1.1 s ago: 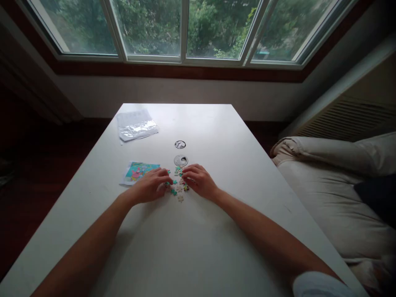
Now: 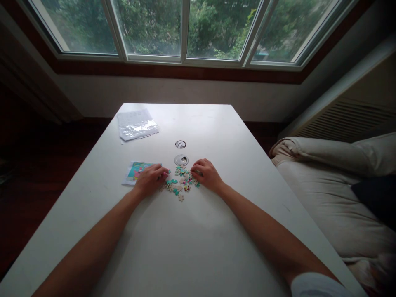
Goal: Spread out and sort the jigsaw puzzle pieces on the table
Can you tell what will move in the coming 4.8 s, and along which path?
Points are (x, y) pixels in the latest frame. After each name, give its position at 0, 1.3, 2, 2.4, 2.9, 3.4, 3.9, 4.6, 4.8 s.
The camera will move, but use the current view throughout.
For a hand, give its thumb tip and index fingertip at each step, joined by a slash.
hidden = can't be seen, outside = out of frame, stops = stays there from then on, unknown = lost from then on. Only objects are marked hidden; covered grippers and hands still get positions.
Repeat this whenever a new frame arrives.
left hand: (166, 175)/(169, 173) (180, 169)/(183, 165) (182, 171)/(182, 172) (167, 161)/(167, 163) (184, 177)/(184, 173) (185, 175)/(183, 173) (183, 172)/(183, 172) (186, 167)/(186, 166) (187, 168)/(185, 168)
right hand: (192, 172)/(192, 172) (189, 173)/(189, 170) (191, 174)/(191, 174) (207, 159)/(206, 159) (200, 165)/(200, 166) (191, 173)/(190, 171) (192, 167)/(192, 169) (188, 170)/(189, 170) (188, 169)/(190, 171)

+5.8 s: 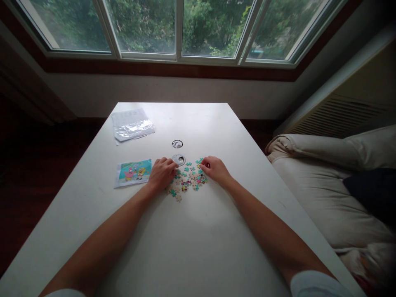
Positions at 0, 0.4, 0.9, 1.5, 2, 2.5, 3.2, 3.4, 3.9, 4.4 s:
pile of jigsaw puzzle pieces: (186, 180) (188, 180) (193, 178) (195, 178) (189, 180) (185, 180) (193, 181) (194, 181) (190, 180) (190, 180)
left hand: (176, 170)/(178, 169) (182, 174)/(184, 173) (188, 179)/(190, 177) (191, 183)/(189, 182) (179, 170)/(178, 172) (171, 165)/(170, 166) (188, 178)/(186, 177) stops
right hand: (201, 165)/(203, 167) (195, 179)/(197, 175) (197, 177)/(197, 177) (209, 164)/(209, 165) (198, 176)/(199, 173) (194, 181)/(196, 179) (198, 163)/(196, 164) (197, 165)/(194, 165) (193, 176)/(191, 173) (194, 177)/(197, 176)

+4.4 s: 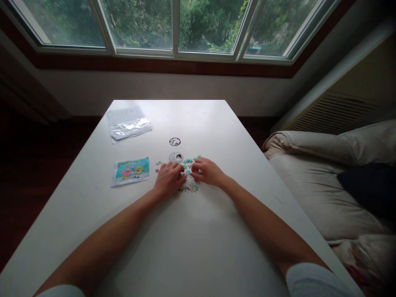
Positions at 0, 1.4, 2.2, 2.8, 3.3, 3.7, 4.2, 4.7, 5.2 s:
left hand: (185, 176)/(183, 174) (180, 169)/(180, 170) (180, 170)/(180, 170) (184, 173)/(187, 167) (185, 174)/(188, 167) (173, 172)/(176, 168) (167, 188)/(173, 183) (168, 193)/(176, 187) (168, 193)/(177, 185)
right hand: (191, 174)/(194, 174) (195, 175)/(193, 174) (195, 166)/(195, 167) (191, 165)/(189, 165) (197, 160)/(193, 157) (200, 162)/(199, 160) (206, 177)/(202, 171) (202, 174)/(203, 175) (203, 178)/(203, 177)

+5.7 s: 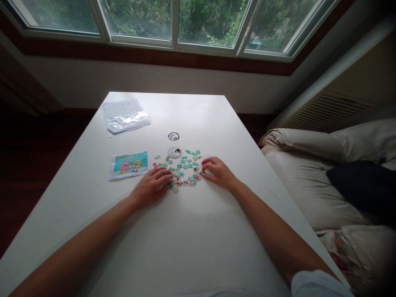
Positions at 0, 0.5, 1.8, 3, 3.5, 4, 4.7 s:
left hand: (167, 186)/(176, 179) (167, 186)/(176, 179) (168, 186)/(176, 179) (168, 185)/(176, 180) (168, 185)/(175, 181) (173, 190)/(179, 179) (169, 180)/(172, 169)
right hand: (203, 175)/(204, 173) (206, 169)/(206, 169) (198, 173)/(198, 170) (206, 163)/(203, 159) (197, 173)/(197, 172) (198, 169)/(198, 169) (196, 171)/(197, 172)

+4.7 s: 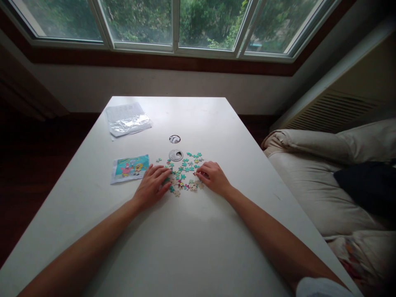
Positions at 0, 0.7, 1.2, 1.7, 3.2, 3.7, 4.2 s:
left hand: (170, 183)/(173, 172) (168, 184)/(171, 171) (169, 186)/(174, 179) (170, 188)/(177, 185) (168, 189)/(178, 183) (169, 190)/(179, 185) (169, 189)/(176, 178)
right hand: (197, 174)/(198, 175) (195, 185)/(196, 182) (195, 188)/(195, 189) (194, 174)/(197, 176) (201, 175)/(202, 178) (203, 173)/(203, 175) (203, 191)/(206, 188)

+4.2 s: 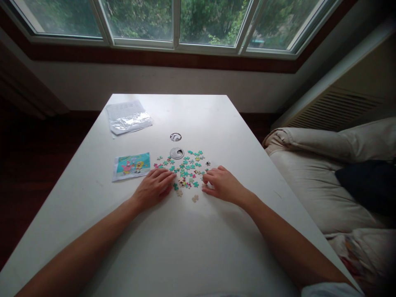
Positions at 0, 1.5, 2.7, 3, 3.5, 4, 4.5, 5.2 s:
left hand: (170, 186)/(177, 176) (173, 190)/(181, 180) (179, 200)/(186, 191) (178, 199)/(186, 188) (177, 196)/(183, 189) (172, 188)/(179, 184) (170, 186)/(173, 183) (168, 184)/(170, 182)
right hand: (204, 189)/(208, 186) (195, 199)/(195, 196) (188, 188)/(188, 185) (189, 185)/(190, 184) (191, 185)/(192, 184) (192, 191)/(191, 189) (194, 192)/(194, 194) (190, 198)/(192, 195)

